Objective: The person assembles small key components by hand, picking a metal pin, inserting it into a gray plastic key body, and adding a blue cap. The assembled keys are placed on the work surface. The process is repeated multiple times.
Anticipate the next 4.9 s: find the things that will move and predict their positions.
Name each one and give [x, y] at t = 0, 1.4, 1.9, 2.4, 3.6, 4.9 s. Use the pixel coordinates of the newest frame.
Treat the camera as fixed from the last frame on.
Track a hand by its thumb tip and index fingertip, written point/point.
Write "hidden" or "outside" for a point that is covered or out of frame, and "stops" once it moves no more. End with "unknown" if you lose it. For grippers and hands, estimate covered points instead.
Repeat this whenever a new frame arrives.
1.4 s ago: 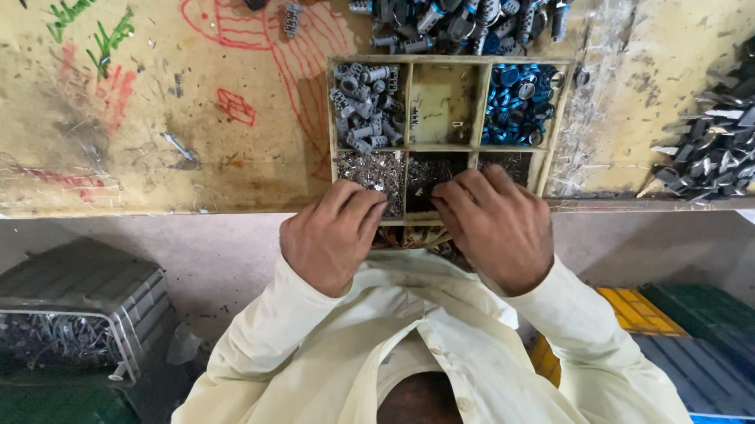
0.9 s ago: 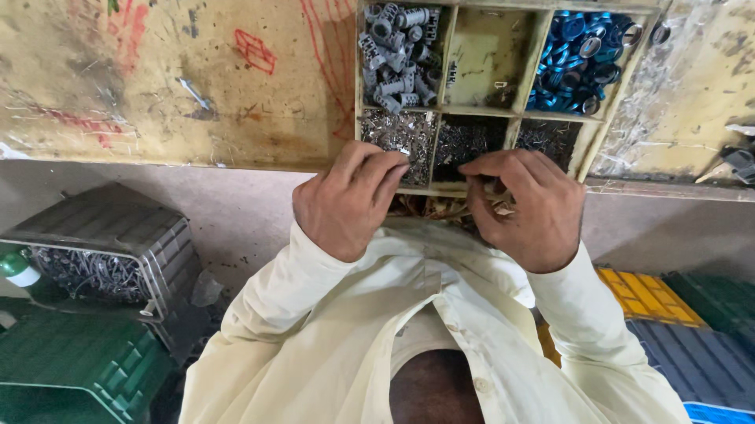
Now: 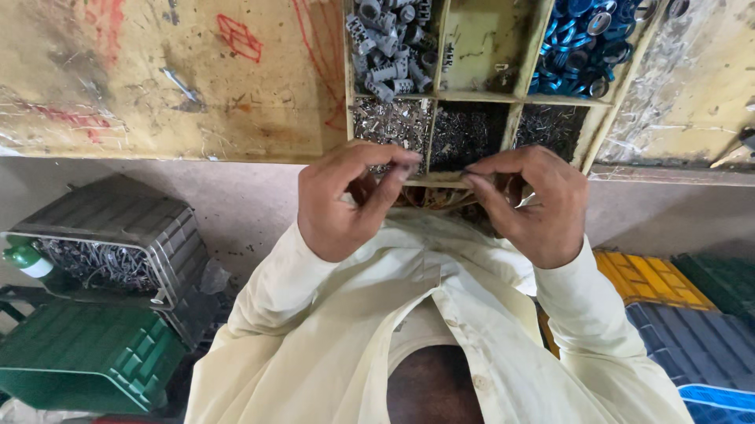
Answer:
small metal pin: [407, 168] [473, 189] [486, 194] [499, 198] [445, 202] [450, 197]
left hand: [397, 170]/[402, 156] [465, 199]/[472, 186] [474, 205]/[483, 190] [484, 206]/[494, 193] [437, 214]/[437, 200] [434, 211]/[434, 195]
right hand: [470, 181]/[484, 172] [539, 157]/[550, 152] [543, 153]/[553, 154] [555, 164]/[562, 160] [468, 213]/[465, 203] [481, 195]/[498, 185]

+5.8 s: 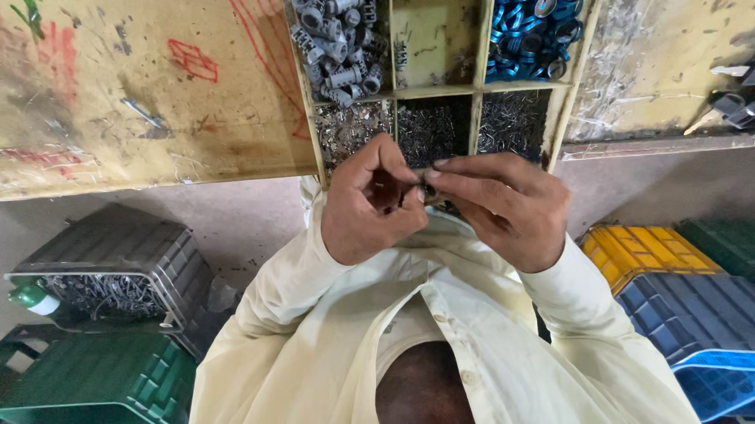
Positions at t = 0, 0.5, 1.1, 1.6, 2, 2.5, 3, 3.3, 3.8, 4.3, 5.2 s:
gray lock cylinder: [429, 190] [426, 188] [417, 190] [457, 176] [457, 174] [447, 191] [464, 218] [454, 204] [455, 195] [432, 205] hidden
blue cap: hidden hidden hidden hidden [547, 88] [456, 193] [476, 219] [469, 207] [465, 198] [444, 203] [461, 195]
black-headed keys on a ring: hidden hidden hidden hidden hidden hidden hidden hidden [675, 71] [476, 206] [478, 202]
left hand: [421, 205]/[400, 186] [420, 198]/[398, 183] [413, 199]/[425, 177] [453, 203]/[461, 178] [454, 200]/[464, 152] [434, 212]/[444, 177] [460, 242]/[471, 209] [461, 221]/[474, 192] [455, 211]/[472, 184] [436, 219]/[446, 189] [443, 213]/[455, 196]
right hand: [447, 191]/[438, 172] [444, 191]/[436, 181] [436, 206]/[444, 191] [569, 41]/[572, 28] [567, 94]/[575, 87] [472, 199]/[468, 185] [490, 215]/[487, 197] [724, 56]/outside [650, 73]/[687, 66] [496, 226]/[487, 212] [486, 204]/[467, 171]

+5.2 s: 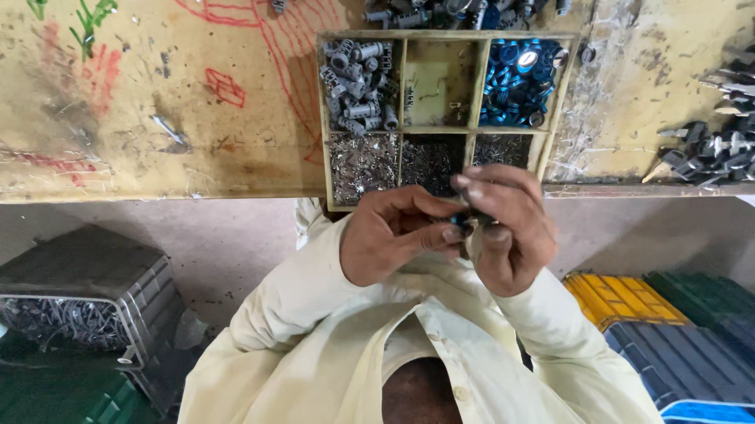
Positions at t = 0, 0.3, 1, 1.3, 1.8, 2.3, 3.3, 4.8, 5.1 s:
blue cap: [457, 219] [491, 193] [588, 121] stops
black-headed keys on a ring: [475, 219] [464, 203] [556, 161] [599, 142] stops
small metal pin: hidden hidden hidden [383, 216] [393, 188] [394, 189] [451, 213] [451, 204] [463, 198]
left hand: [442, 233]/[452, 218] [446, 210]/[456, 202] [379, 191]/[372, 183] [377, 223]/[372, 209] [386, 195]/[390, 177] [383, 195]/[389, 182] [436, 219]/[444, 205] [447, 211]/[448, 205] [453, 203]/[462, 196]
right hand: [482, 220]/[467, 192] [480, 206]/[461, 164] [537, 158]/[535, 149] [441, 184]/[438, 173] [448, 195]/[433, 183] [444, 199]/[440, 185] [460, 220]/[469, 213] [494, 183]/[498, 175] [514, 198]/[529, 183]

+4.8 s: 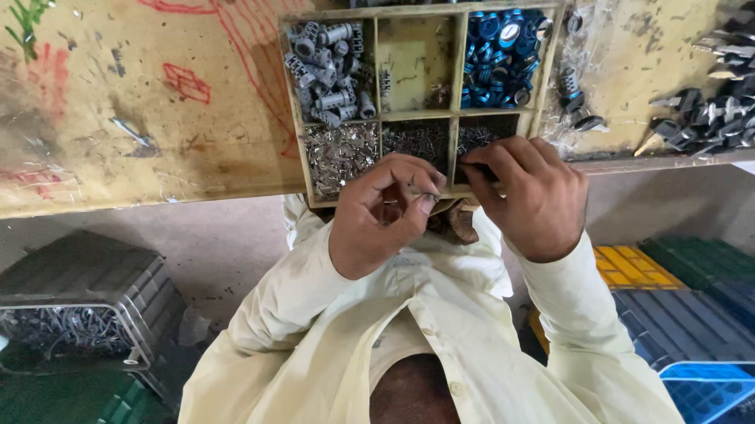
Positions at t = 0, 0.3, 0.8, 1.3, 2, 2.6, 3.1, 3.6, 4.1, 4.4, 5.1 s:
gray lock cylinder: hidden hidden hidden hidden hidden hidden [313, 101] [374, 136] [418, 212] [403, 207] [413, 195]
small metal pin: [429, 196] [443, 188] [447, 177] [431, 181] [427, 180] [389, 217] [325, 195] [342, 188] [402, 209] [396, 203] hidden
left hand: [426, 203]/[426, 196] [432, 194]/[442, 185] [431, 180]/[447, 179] [420, 187]/[429, 177] [413, 187]/[427, 177] [387, 231]/[389, 219] [323, 204]/[318, 191] [338, 198]/[333, 183] [400, 226]/[388, 212] [398, 225]/[379, 206] [404, 204]/[398, 187]
right hand: [476, 168]/[479, 161] [495, 185]/[509, 169] [456, 183]/[468, 176] [441, 186]/[453, 182] [440, 183]/[452, 179] [401, 226]/[408, 220] [330, 107]/[306, 74] [384, 145]/[387, 120] [425, 211]/[426, 196] [421, 209]/[416, 201] [424, 195]/[430, 182]

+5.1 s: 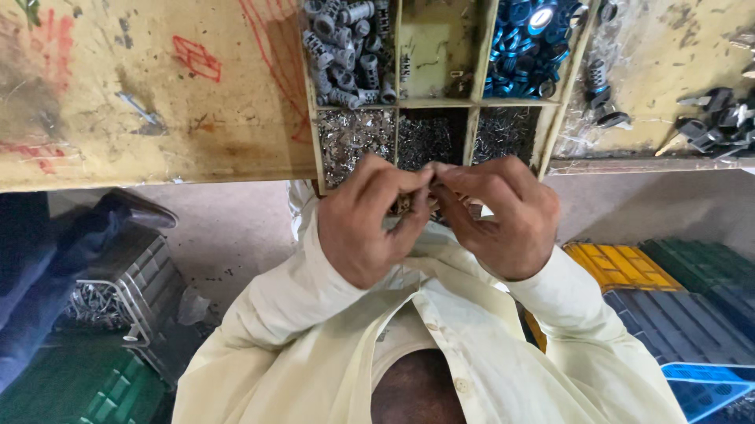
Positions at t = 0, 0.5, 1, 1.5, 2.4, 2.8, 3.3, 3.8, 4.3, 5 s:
gray lock cylinder: [598, 77] [598, 77] [598, 77] [598, 77] [598, 77] [646, 153] hidden hidden hidden hidden
blue cap: [599, 91] [599, 91] [599, 91] [599, 91] [599, 91] [628, 143] hidden hidden hidden hidden
black-headed keys on a ring: [609, 114] [609, 114] [609, 114] [609, 114] [609, 114] [617, 145] [430, 173] hidden hidden hidden
gray lock cylinder: [432, 186] [427, 187] [459, 189] [453, 190] [458, 209] [457, 199] [425, 204] hidden hidden hidden
blue cap: hidden hidden [528, 121] [467, 182] [472, 212] [470, 202] [435, 202] hidden hidden hidden
left hand: [422, 196]/[418, 177] [422, 210]/[432, 185] [451, 214]/[462, 159] [445, 205]/[461, 173] [458, 226]/[472, 199] [453, 211]/[472, 191] [422, 204]/[435, 199] [374, 195]/[362, 177] [363, 199]/[354, 186] [350, 198]/[355, 191]
right hand: [442, 187]/[451, 173] [484, 164]/[487, 158] [533, 130]/[546, 113] [477, 195]/[484, 173] [489, 202]/[507, 173] [597, 159]/[640, 141] [459, 226]/[460, 188] [507, 106]/[551, 51] [438, 175]/[435, 166] [445, 175]/[449, 164]

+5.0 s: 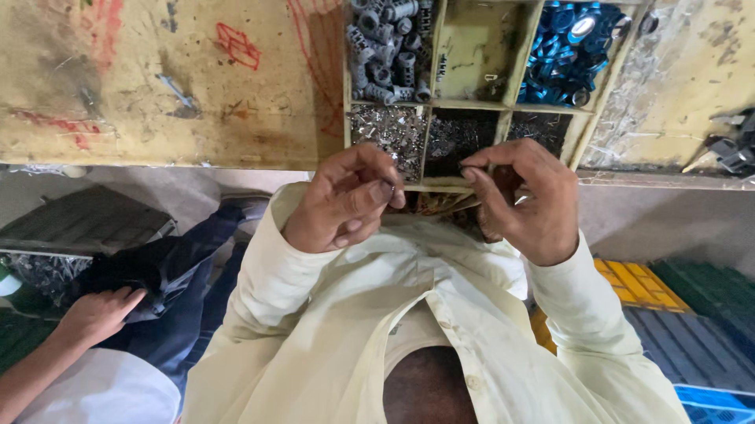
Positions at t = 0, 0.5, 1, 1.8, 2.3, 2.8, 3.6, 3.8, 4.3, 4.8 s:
gray lock cylinder: hidden hidden hidden hidden hidden hidden [402, 94] [427, 161] [462, 198] [444, 190]
small metal pin: [393, 188] [470, 186] [472, 194] [452, 189] [493, 190] [478, 179] [385, 171] [409, 184] [447, 193] [438, 185]
left hand: [380, 189]/[384, 182] [454, 191]/[459, 173] [459, 199]/[467, 179] [444, 198]/[450, 186] [479, 192]/[500, 187] [459, 185]/[474, 179] [380, 180]/[379, 168] [402, 190]/[398, 180] [442, 207]/[432, 191] [439, 203]/[423, 187]
right hand: [470, 175]/[476, 165] [487, 189]/[490, 180] [485, 198]/[486, 197] [513, 160]/[518, 156] [499, 203]/[522, 205] [480, 189]/[499, 195] [412, 95]/[419, 85] [445, 167]/[441, 148] [472, 199]/[472, 181] [464, 199]/[460, 180]

